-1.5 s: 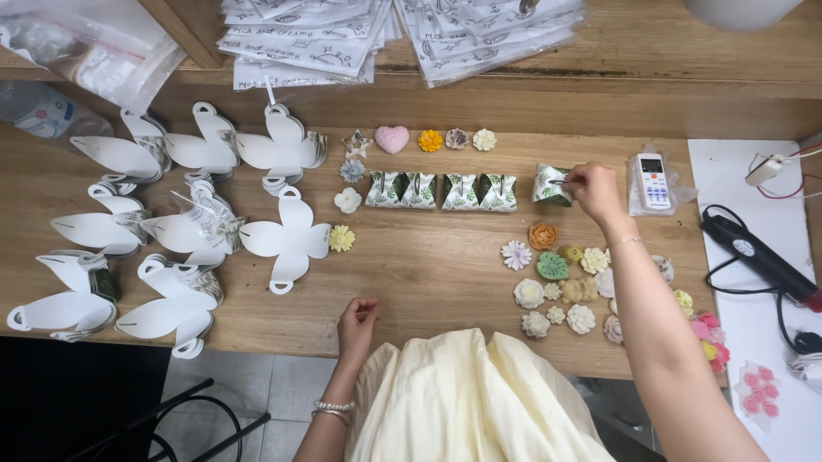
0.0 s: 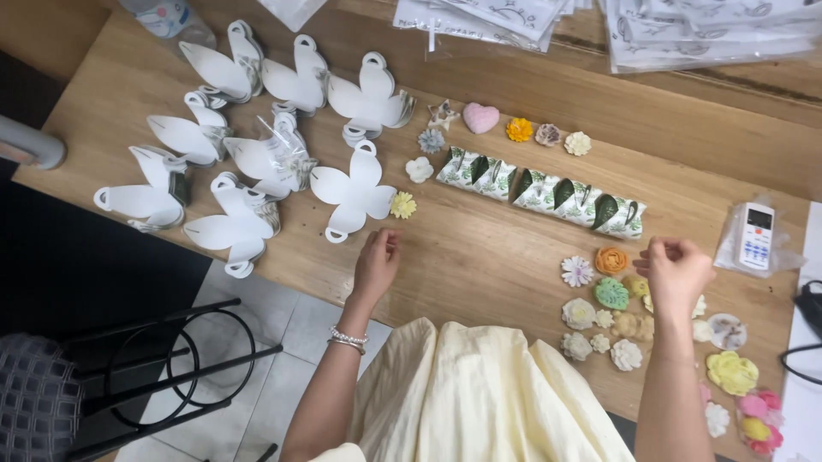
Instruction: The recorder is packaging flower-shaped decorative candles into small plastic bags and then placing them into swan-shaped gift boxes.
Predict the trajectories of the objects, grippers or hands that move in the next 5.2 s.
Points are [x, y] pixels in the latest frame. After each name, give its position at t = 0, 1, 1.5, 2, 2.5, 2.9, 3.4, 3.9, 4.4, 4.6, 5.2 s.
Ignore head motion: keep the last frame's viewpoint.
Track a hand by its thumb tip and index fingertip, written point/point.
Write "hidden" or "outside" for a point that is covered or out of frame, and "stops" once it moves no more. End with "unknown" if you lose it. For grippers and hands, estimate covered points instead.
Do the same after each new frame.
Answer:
small printed plastic bag: hidden hidden outside outside [633, 108] [589, 191] [535, 273] [539, 310] [540, 274] [580, 274] [645, 314]
left hand: [398, 247]/[397, 236] outside outside outside [441, 116]/[466, 90] [464, 177]/[479, 167] [553, 312]/[499, 203] [508, 317]/[525, 276] [533, 294]/[524, 265] [547, 286]/[548, 240] [617, 324]/[619, 289]
right hand: [655, 239]/[652, 243] [731, 40]/outside outside outside outside outside/[744, 115] [569, 289]/[571, 292] [561, 304]/[557, 296] [565, 300]/[631, 257] [598, 300]/[617, 267] [657, 314]/[663, 286]

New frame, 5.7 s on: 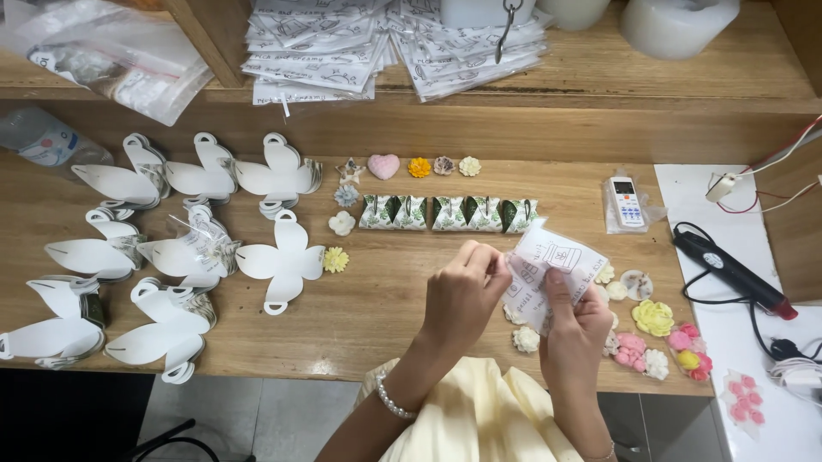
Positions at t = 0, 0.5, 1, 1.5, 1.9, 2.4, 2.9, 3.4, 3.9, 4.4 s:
small printed plastic bag: [552, 273] [545, 269] [498, 276] [480, 277] [498, 289] [521, 328] [514, 344] [480, 324] [461, 331] [503, 322]
left hand: [503, 261]/[495, 264] [481, 248]/[478, 236] [498, 292]/[492, 272] [493, 298]/[492, 277] [514, 321]/[507, 269] [519, 365]/[545, 284] [521, 382]/[534, 298] [486, 361]/[475, 283] [477, 359]/[449, 291] [512, 358]/[493, 282]
right hand: [558, 276]/[549, 268] [573, 272]/[567, 260] [488, 293]/[506, 264] [505, 300]/[499, 290] [512, 310]/[508, 285] [519, 330]/[509, 319] [515, 345]/[509, 319] [602, 309]/[601, 296] [590, 291]/[602, 263] [580, 298]/[599, 273]

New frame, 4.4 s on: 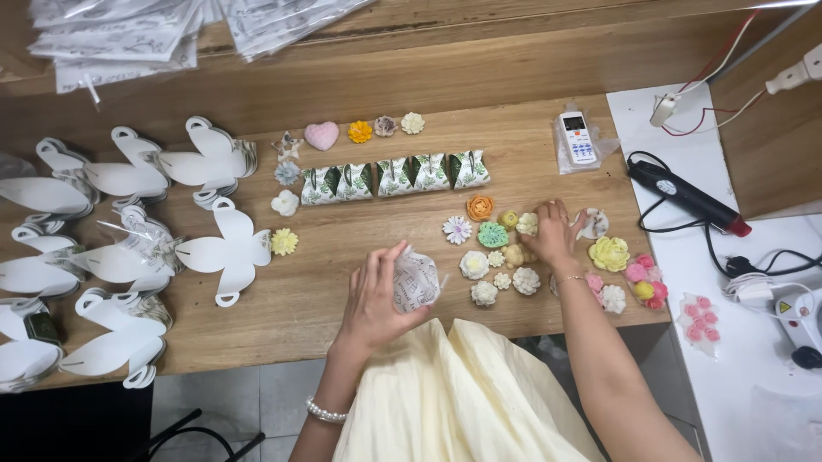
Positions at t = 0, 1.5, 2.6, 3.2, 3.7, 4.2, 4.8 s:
small printed plastic bag: [415, 280] [290, 237] [345, 270] [373, 260] [385, 232] [405, 213] [401, 230]
pale yellow flower candle: [527, 223] [336, 230] [366, 249] [389, 247] [408, 225] [424, 208] [399, 225]
left hand: [429, 314]/[400, 240] [316, 279]/[255, 178] [339, 312]/[336, 216] [361, 303]/[366, 209] [377, 274]/[375, 180] [344, 199]/[336, 143] [387, 239]/[388, 204]
right hand: [521, 238]/[538, 210] [338, 257]/[347, 188] [368, 265]/[384, 233] [397, 253]/[412, 233] [427, 224]/[432, 207] [448, 201]/[457, 193] [429, 225]/[430, 212]

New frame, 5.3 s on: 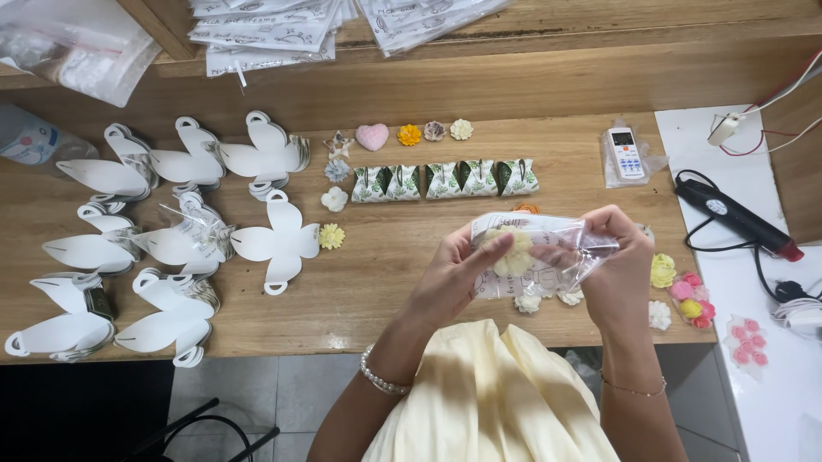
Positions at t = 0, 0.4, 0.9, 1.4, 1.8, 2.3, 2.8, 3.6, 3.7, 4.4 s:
small printed plastic bag: [536, 254] [505, 208] [500, 237] [497, 220] [504, 214] [512, 203] [500, 210] [469, 226] [457, 226] [422, 226]
pale yellow flower candle: [511, 252] [490, 226] [503, 253] [496, 236] [498, 220] [509, 226] [493, 232] [470, 249] [460, 249] [433, 241]
left hand: [509, 247]/[521, 232] [465, 215]/[486, 204] [482, 212]/[485, 208] [471, 206]/[446, 161] [478, 201]/[470, 196] [476, 177]/[465, 185] [463, 182]/[451, 185] [447, 195]/[449, 206] [434, 198]/[432, 200] [392, 200]/[399, 214]
right hand: [541, 244]/[571, 234] [525, 234]/[518, 222] [546, 210]/[558, 180] [555, 208]/[563, 184] [556, 202]/[559, 194] [545, 187]/[541, 194] [552, 179]/[552, 170] [484, 194]/[479, 204] [473, 192]/[470, 206] [442, 185]/[439, 195]

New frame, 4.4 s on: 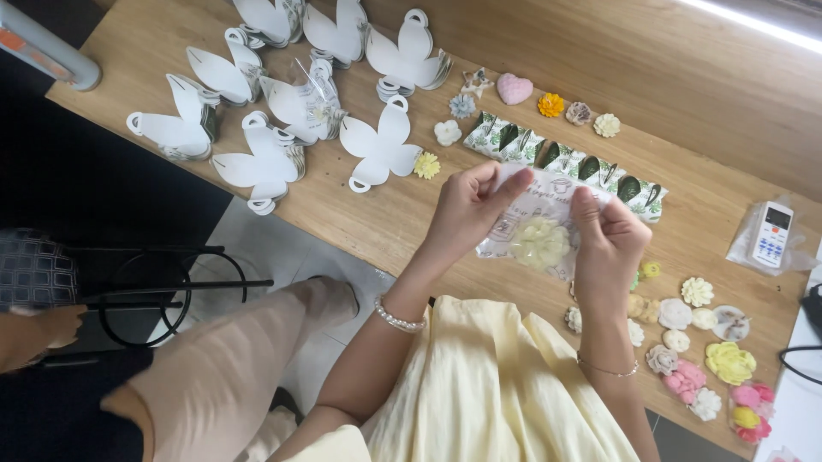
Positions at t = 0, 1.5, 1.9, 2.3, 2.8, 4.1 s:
small printed plastic bag: [537, 222] [535, 210] [534, 219] [520, 237] [568, 243] [557, 252]
pale yellow flower candle: [539, 243] [536, 230] [533, 232] [521, 241] [576, 252] [551, 257]
flat white unfolded gift box: [380, 146] [380, 146] [380, 146] [380, 146] [374, 143] [515, 252]
left hand: [525, 183]/[516, 198] [522, 236]/[521, 195] [511, 221]/[506, 205] [503, 217]/[493, 216] [357, 171]/[337, 164] [499, 280]/[502, 275]
right hand: [583, 192]/[570, 199] [549, 248]/[567, 200] [547, 241]/[558, 211] [538, 246]/[546, 225] [599, 253]/[601, 246] [568, 258]/[584, 255]

